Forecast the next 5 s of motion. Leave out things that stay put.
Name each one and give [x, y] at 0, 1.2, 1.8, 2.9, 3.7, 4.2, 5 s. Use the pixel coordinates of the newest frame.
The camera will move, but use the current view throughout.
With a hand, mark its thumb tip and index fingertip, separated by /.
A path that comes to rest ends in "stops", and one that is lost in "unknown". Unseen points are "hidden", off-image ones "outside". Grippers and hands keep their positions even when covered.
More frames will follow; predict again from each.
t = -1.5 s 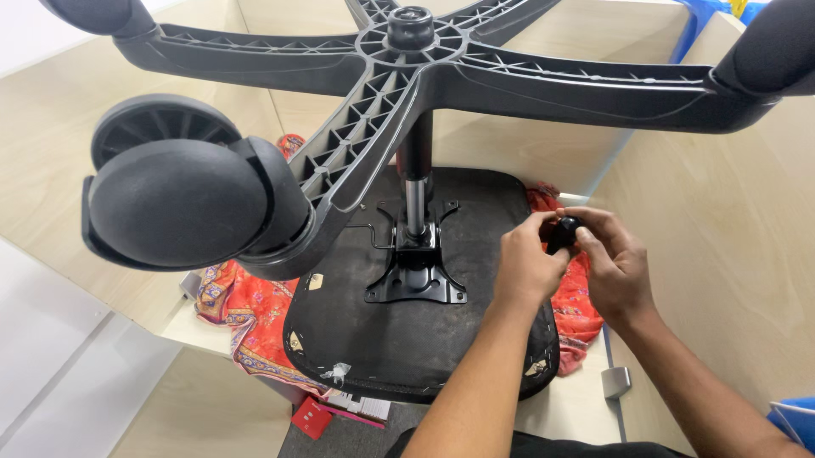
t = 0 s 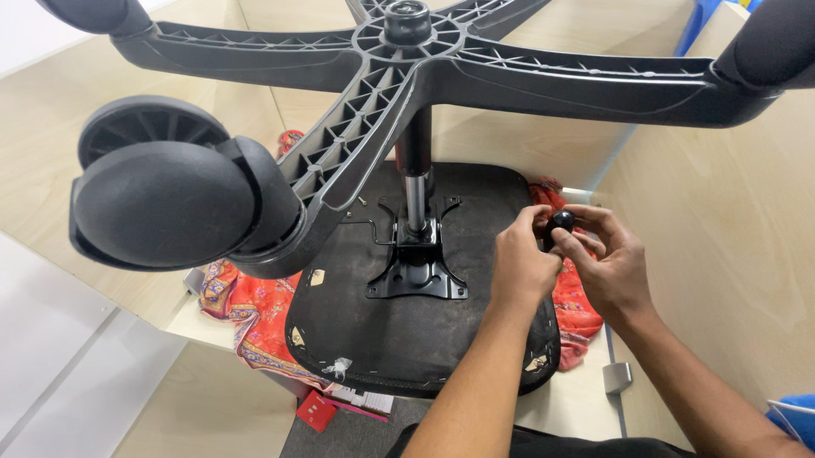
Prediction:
left hand: [561, 244]/[546, 210] [573, 241]/[563, 201] [568, 250]/[546, 223] [564, 239]/[548, 218] [563, 248]/[550, 227] [575, 252]/[554, 232] [573, 252]/[545, 234]

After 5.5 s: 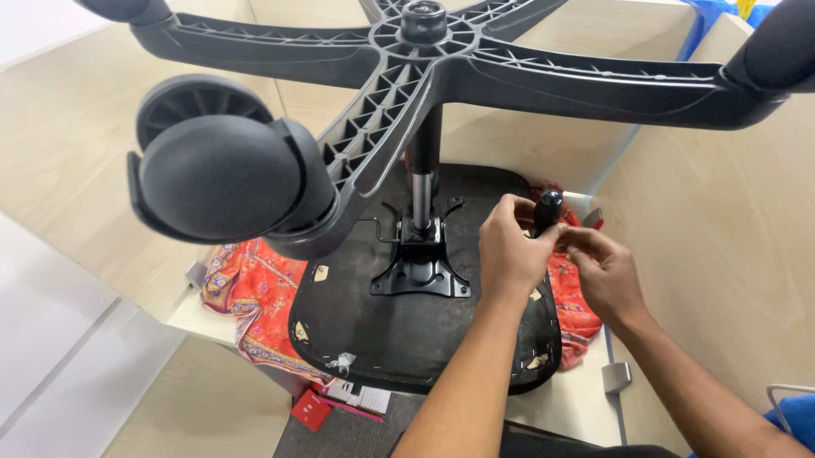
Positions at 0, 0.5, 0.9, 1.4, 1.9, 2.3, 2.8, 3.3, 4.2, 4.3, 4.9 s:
black-handled screwdriver: [546, 212] [500, 238] [439, 260] [408, 268] [381, 287] [341, 316] [346, 312] [481, 275] [593, 289] [595, 293] [579, 299]
metal screw: hidden [527, 289] [543, 289] [493, 288] [467, 293] [412, 316] stops
left hand: [563, 224]/[536, 214] [518, 245]/[491, 242] [466, 264]/[443, 262] [428, 270]/[407, 271] [389, 281]/[371, 281] [346, 306]/[339, 308] [349, 304]/[346, 307] [498, 286]/[474, 270] [482, 332]/[458, 347] [461, 348]/[426, 379] [432, 370]/[400, 379]
right hand: [569, 247]/[557, 229] [526, 297]/[528, 279] [528, 287]/[531, 278] [500, 286]/[502, 278] [480, 291]/[480, 282] [432, 312]/[434, 302] [443, 301]/[443, 292] [515, 277]/[511, 258] [594, 281]/[602, 253] [595, 283]/[604, 259] [582, 292]/[583, 264]

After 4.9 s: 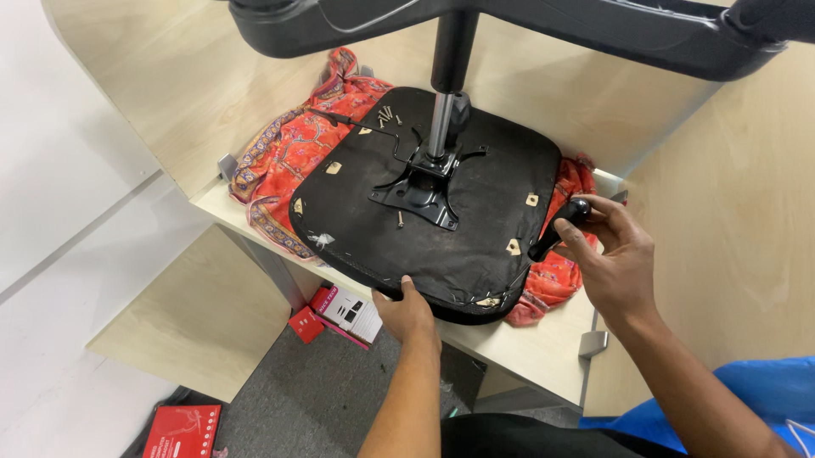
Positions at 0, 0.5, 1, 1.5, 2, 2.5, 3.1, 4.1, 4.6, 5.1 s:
black-handled screwdriver: [555, 232] [547, 252] [552, 240] [549, 245] [548, 259] [549, 270] [561, 281] [544, 280] [547, 274] [554, 273]
black office chair with wheeled base: [434, 158] [451, 166] stops
left hand: [407, 277]/[378, 282] [457, 236]/[441, 222] [543, 239]/[544, 218] [543, 247]/[545, 224] [555, 261]/[558, 214] [559, 277]/[547, 235] [557, 299]/[560, 242] [556, 295]/[545, 248] [556, 300]/[540, 237] [554, 298]/[543, 240]
right hand: [560, 223]/[570, 200] [554, 247]/[557, 220] [548, 256]/[551, 221] [544, 260]/[547, 223] [551, 270]/[554, 232] [563, 282]/[557, 246] [549, 290]/[550, 260] [547, 296]/[557, 268] [557, 288]/[561, 258] [550, 284]/[561, 260]

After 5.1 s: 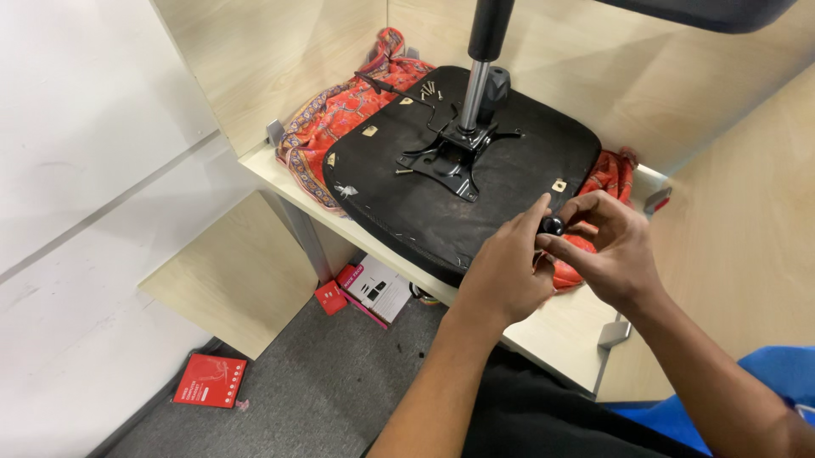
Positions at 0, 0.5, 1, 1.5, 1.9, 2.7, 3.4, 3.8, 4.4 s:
left hand: [545, 254]/[541, 195] [545, 253]/[547, 196] [553, 258]/[550, 197] [545, 254]/[546, 206] [545, 254]/[540, 218] [548, 253]/[540, 213] [546, 250]/[535, 205] [545, 248]/[536, 204] [553, 258]/[544, 216]

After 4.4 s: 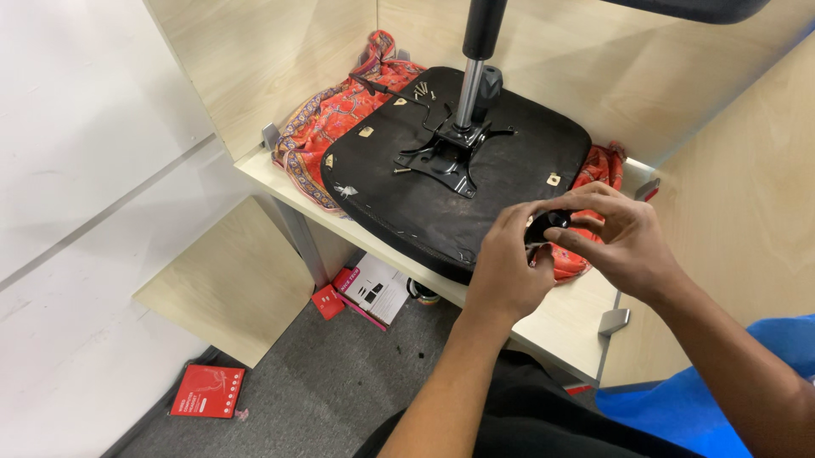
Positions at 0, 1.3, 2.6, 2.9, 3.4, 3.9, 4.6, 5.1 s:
left hand: [550, 245]/[539, 205] [551, 241]/[538, 213] [551, 229]/[536, 203] [553, 230]/[543, 194] [549, 228]/[537, 197] [558, 233]/[546, 202] [552, 232]/[543, 192] [556, 237]/[554, 201]
right hand: [552, 236]/[548, 206] [552, 242]/[552, 206] [545, 229]/[544, 197] [551, 224]/[547, 194] [547, 227]/[550, 192] [549, 225]/[558, 192] [551, 219]/[550, 188] [552, 226]/[549, 200]

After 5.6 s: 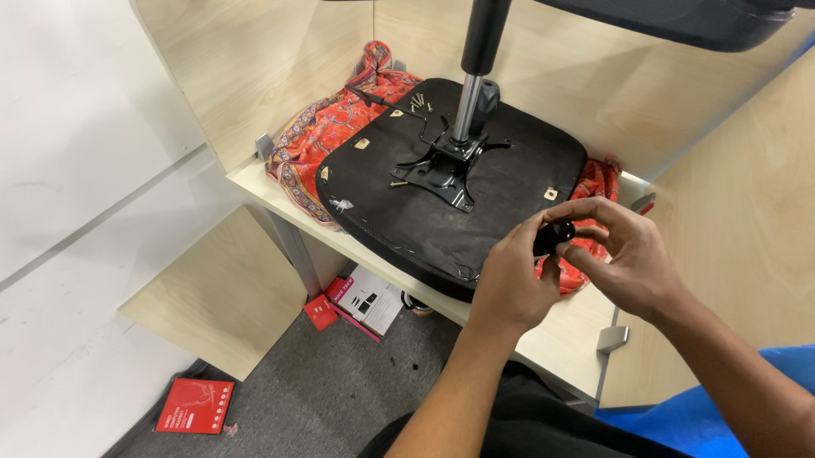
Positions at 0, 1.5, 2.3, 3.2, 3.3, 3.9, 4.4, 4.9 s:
left hand: [561, 252]/[553, 213] [559, 255]/[545, 223] [558, 255]/[541, 220] [559, 255]/[544, 221] [556, 253]/[550, 212] [551, 250]/[541, 219] stops

